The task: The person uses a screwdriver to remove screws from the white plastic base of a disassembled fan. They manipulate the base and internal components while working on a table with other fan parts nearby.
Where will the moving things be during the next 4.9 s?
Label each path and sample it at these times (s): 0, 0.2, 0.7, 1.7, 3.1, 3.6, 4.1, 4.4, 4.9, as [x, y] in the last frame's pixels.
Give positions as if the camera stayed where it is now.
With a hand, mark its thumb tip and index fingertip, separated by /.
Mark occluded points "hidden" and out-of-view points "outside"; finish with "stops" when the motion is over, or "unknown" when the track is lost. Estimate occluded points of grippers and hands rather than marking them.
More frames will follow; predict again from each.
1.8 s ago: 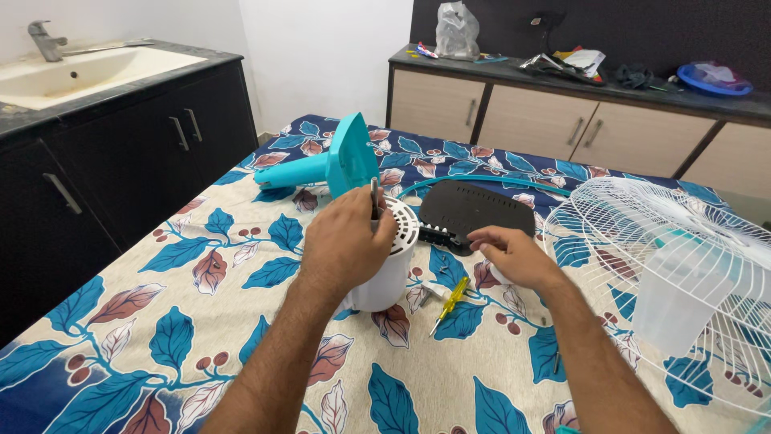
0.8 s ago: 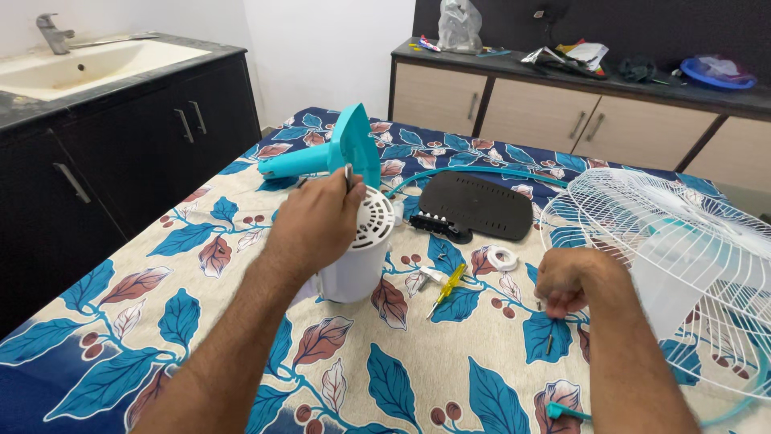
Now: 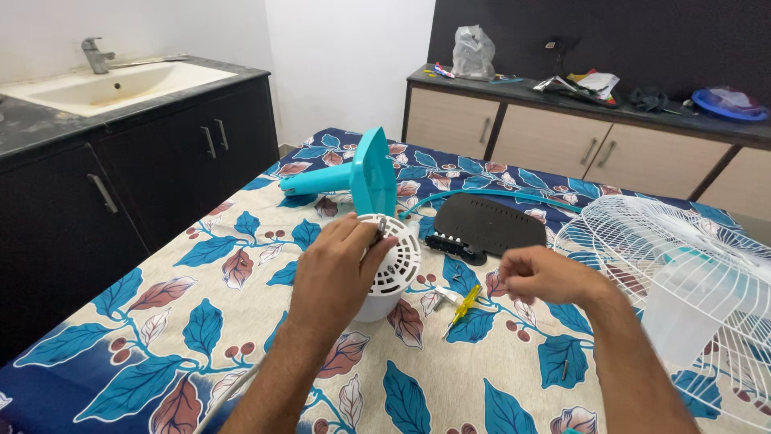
white fan motor housing: [383, 268] [395, 277] [396, 289] [399, 296] [406, 306] stops
small metal screw: hidden hidden [423, 279] [420, 290] hidden hidden [424, 296] [427, 307] [422, 309]
left hand: [390, 245]/[374, 246] [407, 263]/[395, 261] [411, 290]/[402, 274] [417, 300]/[405, 287] [414, 318]/[416, 287] [415, 321]/[415, 291] [420, 315]/[417, 287] stops
right hand: [508, 285]/[500, 286] [468, 267]/[462, 261] [432, 285]/[426, 274] [429, 292]/[428, 289] [441, 256]/[441, 250] [443, 240]/[438, 239] [433, 308]/[433, 299] [436, 316]/[439, 304] [429, 319]/[433, 305]

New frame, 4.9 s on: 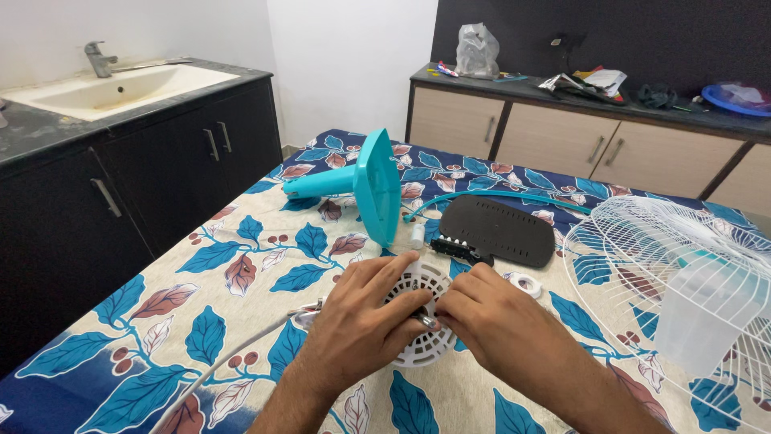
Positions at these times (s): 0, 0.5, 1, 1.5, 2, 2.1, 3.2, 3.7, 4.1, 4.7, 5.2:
white fan motor housing: [416, 315] [418, 313] [419, 312] [419, 312] [418, 312] [420, 312] [419, 307] [419, 303] [417, 295] [422, 280] [424, 282]
yellow screwdriver: [472, 315] [472, 315] [472, 315] [472, 315] [472, 315] [472, 315] [472, 315] [480, 322] [542, 232] [508, 269] [481, 261]
left hand: [431, 323]/[427, 297] [436, 323]/[428, 296] [435, 322]/[429, 293] [433, 320]/[427, 294] [435, 321]/[429, 293] [434, 320]/[428, 293] [435, 315]/[424, 291] [433, 309]/[423, 286] [431, 299]/[420, 280] [433, 277]/[422, 261] [440, 285]/[430, 266]
right hand: [441, 329]/[445, 314] [451, 325]/[446, 310] [448, 323]/[451, 310] [447, 323]/[451, 310] [445, 321]/[445, 309] [445, 321]/[446, 309] [486, 270]/[485, 258] [481, 329]/[472, 317] [539, 235]/[536, 229] [511, 258]/[502, 237] [497, 257]/[489, 226]

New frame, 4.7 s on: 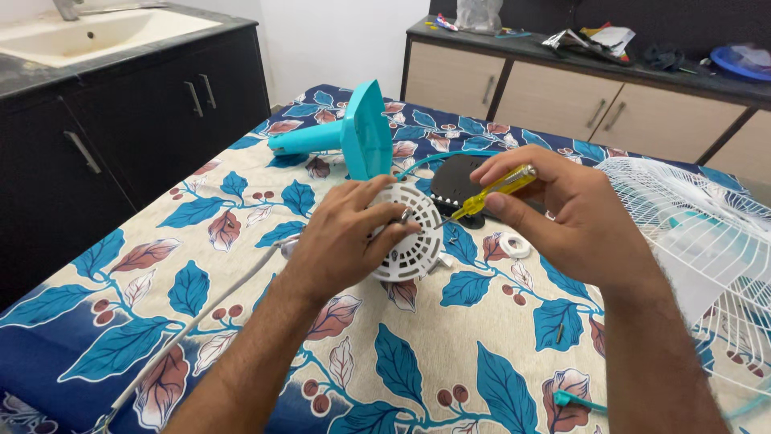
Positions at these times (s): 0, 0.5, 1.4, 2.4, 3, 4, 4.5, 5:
yellow screwdriver: [478, 201] [461, 201] [457, 204] [460, 212] [465, 217] [450, 215] [456, 211] [451, 216]
left hand: [413, 231]/[402, 215] [420, 238]/[411, 220] [421, 237]/[412, 220] [425, 241]/[416, 223] [420, 234]/[408, 218] [429, 236]/[417, 220] stops
right hand: [491, 209]/[484, 187] [477, 208]/[471, 176] [478, 214]/[472, 186] [448, 218]/[472, 206] [464, 236]/[476, 208] [461, 215]/[500, 216] [456, 233]/[481, 216] [454, 222]/[483, 219]

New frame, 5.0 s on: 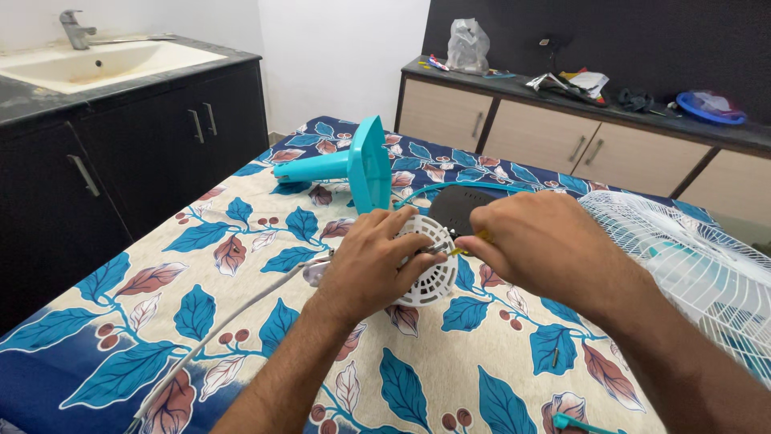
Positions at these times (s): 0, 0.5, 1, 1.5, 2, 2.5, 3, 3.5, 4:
right hand: [467, 252]/[492, 250] [461, 250]/[492, 249] [462, 259]/[484, 246] [483, 256]/[485, 236] [470, 263]/[490, 250] [481, 270]/[477, 250] [472, 262]/[490, 266] [496, 261]/[478, 247] [462, 263]/[486, 259]

